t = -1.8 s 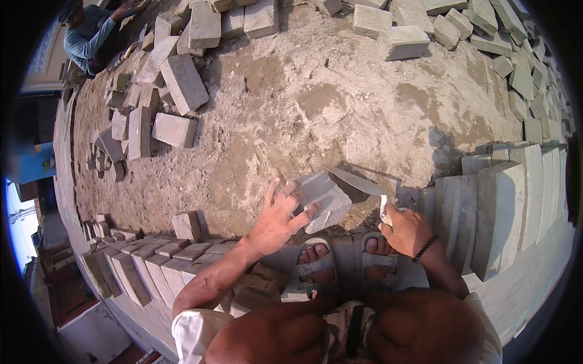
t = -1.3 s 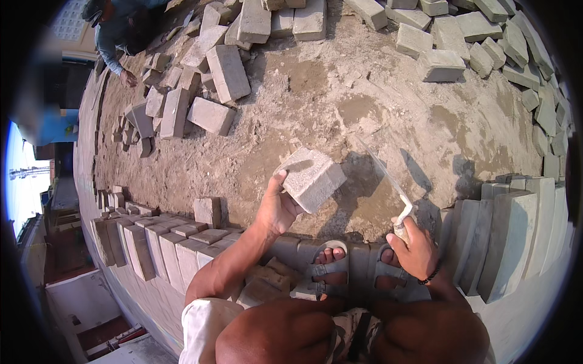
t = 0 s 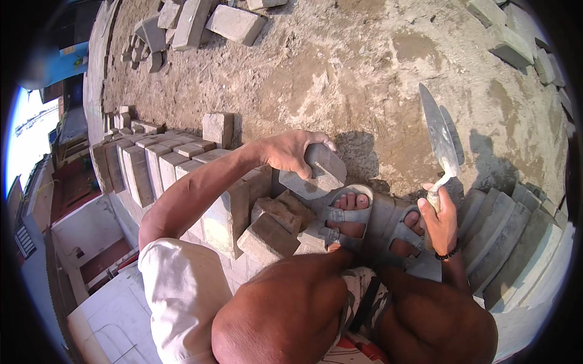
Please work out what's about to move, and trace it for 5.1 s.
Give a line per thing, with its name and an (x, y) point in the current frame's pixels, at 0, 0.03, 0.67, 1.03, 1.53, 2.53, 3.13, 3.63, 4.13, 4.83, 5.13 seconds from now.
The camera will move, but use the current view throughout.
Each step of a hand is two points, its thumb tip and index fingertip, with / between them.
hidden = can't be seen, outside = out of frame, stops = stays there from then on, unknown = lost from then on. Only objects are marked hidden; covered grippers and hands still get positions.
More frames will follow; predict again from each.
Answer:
metal trowel with wooden handle: (445, 157) (446, 157) (434, 180) (440, 188) (440, 191) (448, 176) (438, 156) (412, 142) (395, 129) (429, 119) (426, 117)
gray half paving brick: (313, 172) (313, 173) (314, 195) (324, 199) (324, 204) stops
gray rectangular paving brick: (236, 25) (236, 25) (236, 25) (236, 25) (236, 25) (230, 27) (316, 67) (397, 97) (400, 93) (393, 94) (401, 98)
left hand: (309, 179)/(330, 157) (309, 180)/(330, 159) (321, 196)/(344, 172) (329, 209)/(344, 185) (334, 88)/(312, 60) (244, 34)/(215, 43) (321, 60)/(307, 62) (364, 78)/(351, 84) (359, 81)/(350, 80) (342, 73)/(337, 74) (348, 75)/(342, 71)
right hand: (423, 201)/(426, 187) (424, 201)/(427, 188) (409, 228)/(414, 214) (411, 237)/(417, 221) (411, 237)/(417, 221) (423, 215)/(427, 205) (412, 202)/(415, 189) (396, 196)/(407, 172) (396, 186)/(407, 171) (412, 154)/(422, 146) (408, 150)/(418, 146)

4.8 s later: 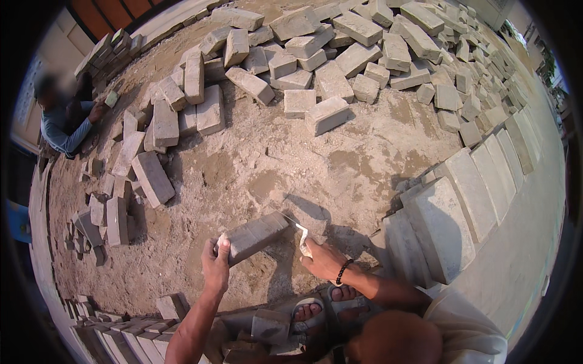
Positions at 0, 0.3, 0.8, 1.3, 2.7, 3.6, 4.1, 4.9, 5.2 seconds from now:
metal trowel with wooden handle: (300, 227) (300, 226) (309, 229) (299, 232) (319, 236) (334, 235) (316, 262) (311, 245) (332, 214)
gray rectangular paving brick: (255, 238) (264, 235) (262, 238) (246, 241) (261, 261) (263, 243) (271, 236) (265, 234) (263, 239)
left hand: (225, 240)/(225, 240) (229, 239)/(228, 236) (228, 241)/(222, 243) (227, 245)/(215, 242) (267, 287)/(229, 242) (293, 263)/(253, 211) (294, 255)/(280, 207) (284, 260)/(282, 208) (283, 260)/(278, 206)
right hand: (303, 259)/(309, 247) (303, 256)/(310, 248) (309, 260)/(314, 249) (304, 268)/(309, 254) (327, 276)/(331, 261) (342, 276)/(340, 256) (342, 287)/(344, 273) (337, 275)/(339, 256) (343, 257)/(350, 245)

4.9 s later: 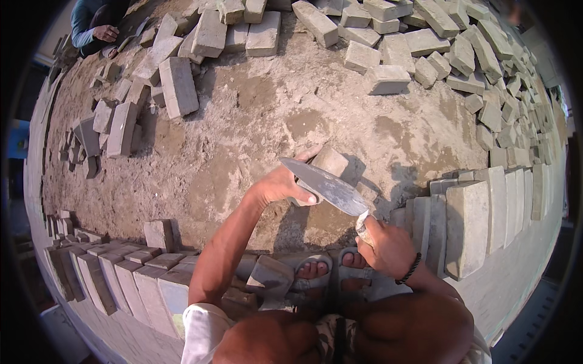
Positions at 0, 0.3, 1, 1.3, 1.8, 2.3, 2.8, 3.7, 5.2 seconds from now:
metal trowel with wooden handle: (344, 198) (374, 173) (342, 208) (361, 178) (347, 196) (338, 181) (349, 181) (306, 190) (315, 186)
gray rectangular paving brick: (322, 170) (318, 174) (322, 168) (312, 175) (310, 160) (299, 153) (285, 168) (266, 186) (261, 193)
left hand: (315, 207)/(322, 151) (316, 206)/(318, 148) (319, 200)/(313, 153) (312, 197)/(308, 153) (301, 155)/(302, 131) (283, 130)/(287, 116) (281, 182)/(268, 139) (253, 208)/(233, 184) (248, 212)/(231, 193)
right hand: (362, 238)/(369, 219) (372, 221)/(381, 211) (367, 241)/(372, 222) (367, 227)/(371, 210) (355, 239)/(361, 225) (351, 217)/(357, 205) (344, 228)/(349, 212) (308, 228)/(315, 221) (323, 224)/(330, 215)

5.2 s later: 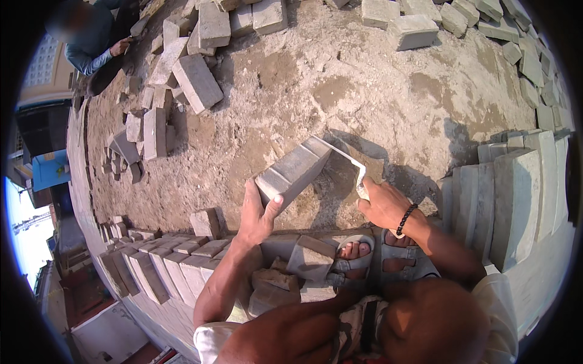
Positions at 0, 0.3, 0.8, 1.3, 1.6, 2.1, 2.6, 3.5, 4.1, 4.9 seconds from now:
metal trowel with wooden handle: (351, 160) (314, 195) (338, 167) (349, 176) (327, 190) (338, 171) (330, 169) (345, 170) (363, 147) (331, 217)
gray rectangular paving brick: (292, 174) (294, 174) (296, 172) (288, 189) (287, 188) (285, 188) (287, 189) (287, 189) (294, 188) (277, 156)
left hand: (280, 196)/(264, 178) (266, 191)/(262, 173) (280, 204)/(271, 167) (273, 222)/(259, 181) (294, 206)/(273, 171) (291, 204)/(274, 175) (293, 204)/(275, 176) (289, 211)/(268, 179) (283, 216)/(274, 183) (245, 163)/(273, 150)
right hand: (362, 200)/(370, 190) (342, 234)/(349, 222) (358, 208)/(362, 195) (356, 219)/(362, 207) (339, 227)/(345, 218) (343, 208)/(347, 206) (340, 213)/(343, 207) (352, 214)/(356, 201) (366, 205)/(366, 187) (351, 237)/(348, 221)

